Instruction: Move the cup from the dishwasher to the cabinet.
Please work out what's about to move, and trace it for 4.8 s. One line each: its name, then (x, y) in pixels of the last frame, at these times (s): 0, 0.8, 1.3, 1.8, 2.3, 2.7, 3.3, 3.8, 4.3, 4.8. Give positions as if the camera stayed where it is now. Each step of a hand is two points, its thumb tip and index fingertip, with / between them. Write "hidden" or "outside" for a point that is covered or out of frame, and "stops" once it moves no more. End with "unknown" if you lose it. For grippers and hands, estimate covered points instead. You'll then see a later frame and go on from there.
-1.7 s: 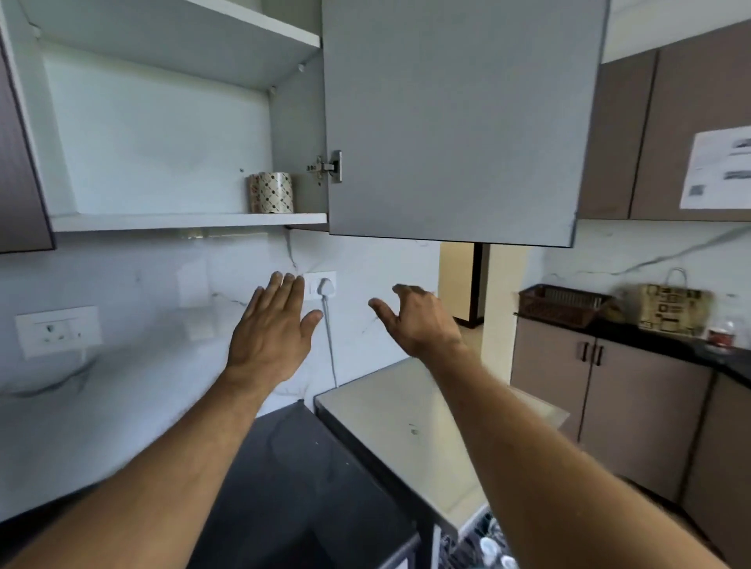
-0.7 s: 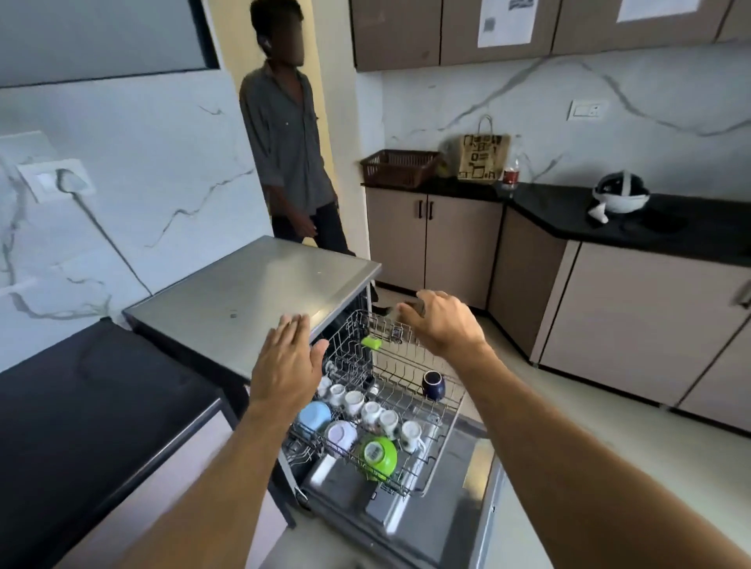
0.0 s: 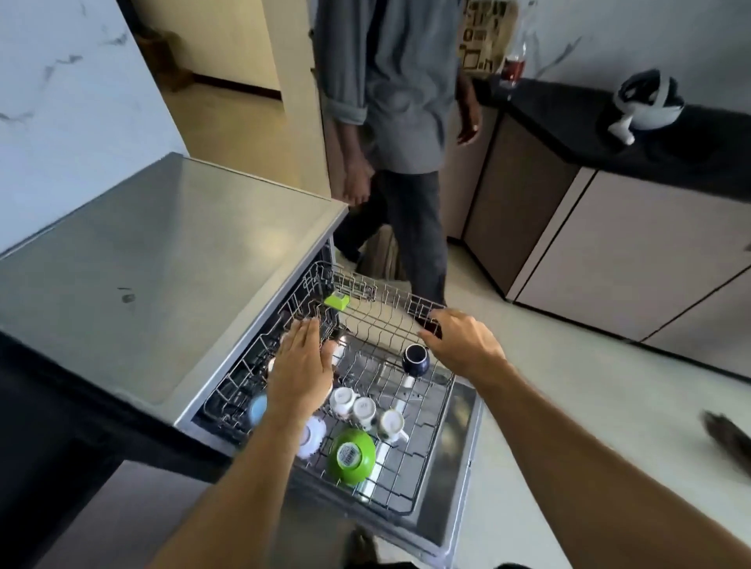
dark blue mug: (415, 359) (415, 359) (412, 360) (418, 353) (394, 369) (245, 506) hidden hidden hidden hidden
left hand: (330, 339)/(311, 315) (372, 386)/(349, 370) (385, 397)/(362, 381) (376, 406)/(352, 387) (347, 453)/(314, 424) outside unknown
right hand: (420, 328)/(431, 315) (436, 358)/(415, 335) (423, 376)/(404, 345) (424, 373)/(413, 342) (393, 402)/(388, 355) outside/(218, 468) unknown

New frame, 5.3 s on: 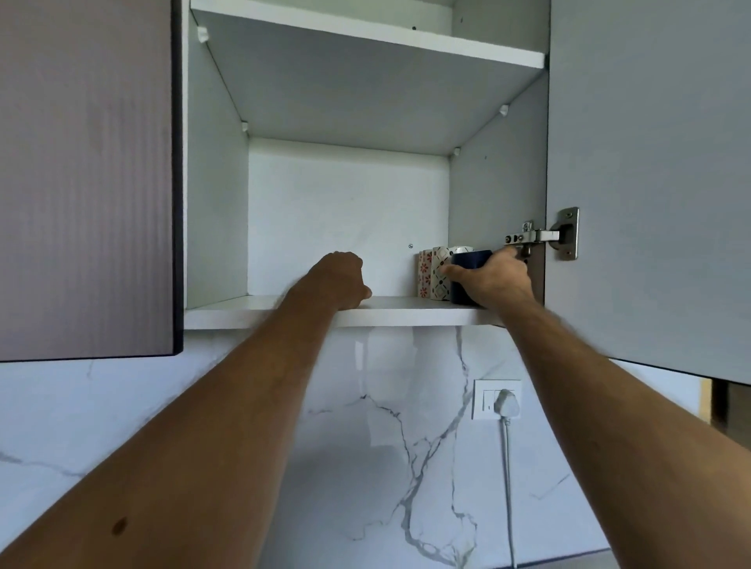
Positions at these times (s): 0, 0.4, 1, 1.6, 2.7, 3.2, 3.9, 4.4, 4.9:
left hand: (366, 287)/(353, 268) (353, 285)/(354, 283) (350, 281)/(356, 267) (348, 280)/(358, 267) (346, 268)/(375, 222) (609, 425)/(556, 371) unknown
right hand: (445, 266)/(499, 259) (445, 266)/(485, 273) (456, 282)/(502, 256) (443, 281)/(469, 279) (539, 353)/(546, 361) outside unknown

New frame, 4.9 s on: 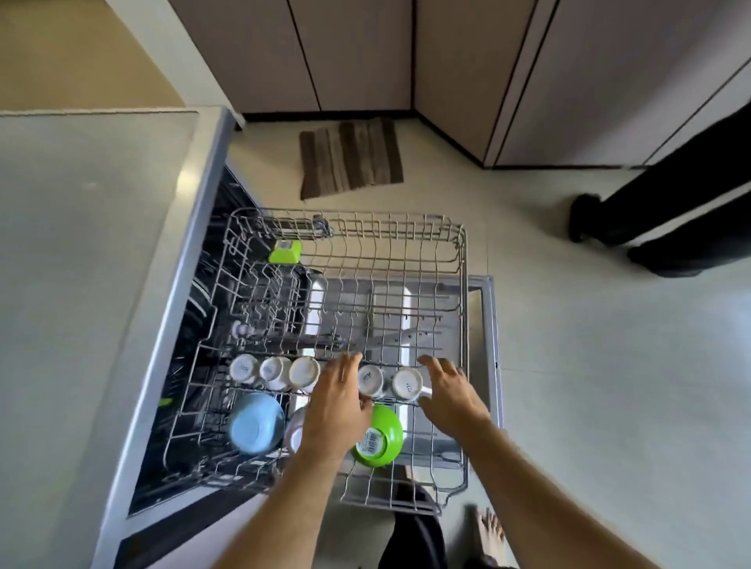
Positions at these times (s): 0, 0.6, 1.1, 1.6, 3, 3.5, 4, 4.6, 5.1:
small white floral cup: (406, 384) (404, 384) (417, 367) (424, 313) hidden hidden hidden hidden hidden
white cup with blue flowers: (370, 380) (379, 378) (385, 377) (377, 369) hidden hidden hidden hidden hidden
left hand: (373, 401)/(355, 349) (387, 397)/(373, 364) (393, 400)/(374, 369) (398, 387)/(369, 361) unknown
right hand: (426, 401)/(422, 358) (416, 395)/(403, 367) (406, 383)/(424, 355) (407, 335)/(423, 296) unknown

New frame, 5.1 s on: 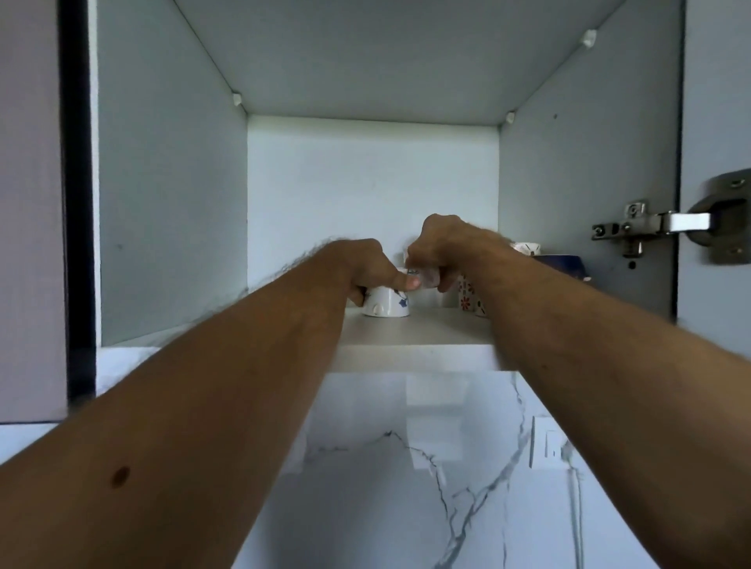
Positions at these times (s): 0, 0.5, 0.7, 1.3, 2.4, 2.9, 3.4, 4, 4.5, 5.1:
small white floral cup: (424, 272) (429, 286) (431, 288) (435, 291) hidden (416, 290) stops
white cup with blue flowers: (386, 298) (398, 295) (401, 295) (402, 295) (425, 295) (441, 295) (444, 292) (449, 295) stops
left hand: (429, 289)/(389, 290) (427, 283)/(394, 290) (424, 285)/(389, 280) (427, 288)/(395, 277) (419, 299)/(391, 292) (400, 282)/(378, 260) (388, 263)/(368, 252) (446, 197)/(389, 193) (471, 382)/(357, 250) unknown
right hand: (418, 260)/(425, 264) (416, 281)/(420, 261) (415, 282)/(413, 262) (425, 277)/(415, 270) (408, 276)/(418, 272) (439, 275)/(439, 266) (423, 250)/(431, 247) (486, 216)/(517, 223) (702, 373)/(703, 311) unknown

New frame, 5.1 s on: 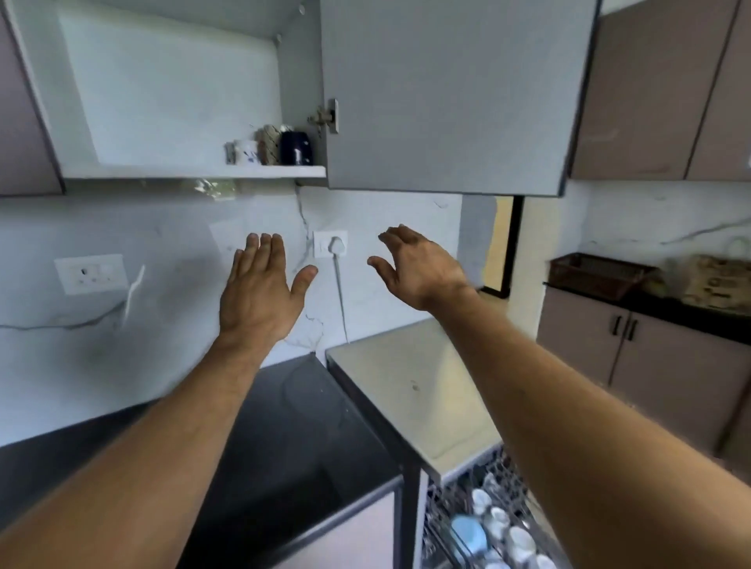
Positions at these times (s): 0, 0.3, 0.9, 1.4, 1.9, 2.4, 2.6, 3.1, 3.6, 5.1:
small white cup: (541, 563) (541, 563) (541, 563) (541, 563) (541, 563) (541, 563) outside (604, 547) (634, 505) (311, 171)
white cup with colorful pattern: (519, 544) (519, 544) (519, 544) (519, 544) (519, 544) (519, 544) (524, 551) (538, 526) (564, 478) (216, 158)
left hand: (309, 268)/(270, 237) (416, 358)/(375, 325) (584, 509)/(535, 456) (559, 514)/(543, 481) (520, 538)/(532, 505) (513, 548)/(532, 525) (511, 557)/(525, 537) (545, 547)/(538, 511) (576, 502)/(559, 460) (259, 154)/(230, 135)
right hand: (375, 257)/(387, 240) (495, 331)/(503, 316) (655, 479)/(653, 457) (626, 525)/(619, 500) outside/(563, 548) outside/(539, 562) outside/(550, 564) (595, 565)/(608, 545) (623, 527)/(632, 497) (291, 166)/(317, 166)

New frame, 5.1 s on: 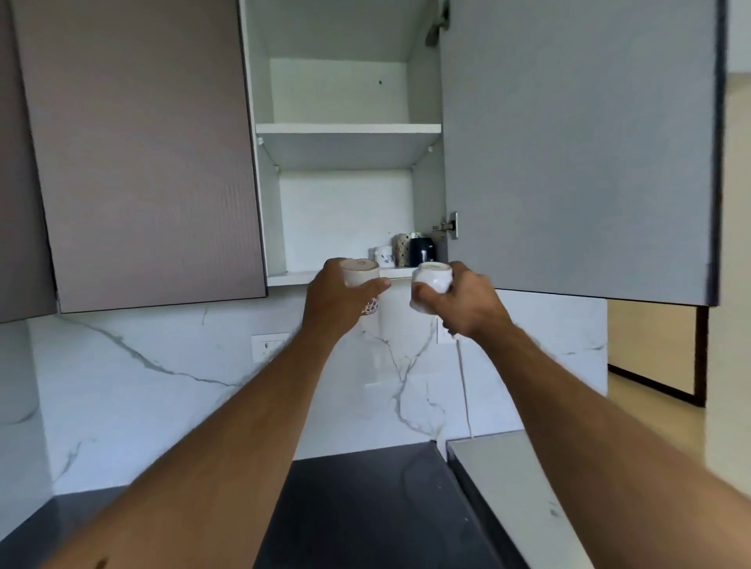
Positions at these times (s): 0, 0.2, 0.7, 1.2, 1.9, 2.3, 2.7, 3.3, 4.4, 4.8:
small white cup: (431, 285) (412, 261) (393, 237) (384, 253) stops
white cup with colorful pattern: (360, 284) (343, 270) (349, 242) (361, 255) stops
left hand: (390, 279)/(371, 267) (368, 263)/(349, 254) (366, 236)/(344, 231) (376, 248)/(355, 251) (375, 251)/(357, 257) (379, 249)/(357, 255) (372, 258)/(356, 256) (368, 261)/(354, 267) (360, 255)/(363, 258) (356, 247)/(363, 244)
right hand: (414, 286)/(436, 280) (393, 261)/(415, 252) (381, 237)/(401, 231) (375, 252)/(389, 240) (378, 253)/(391, 244) (384, 257)/(387, 245) (389, 252)/(388, 240) (387, 248)/(382, 236) (389, 254)/(382, 247) (386, 247)/(385, 239)

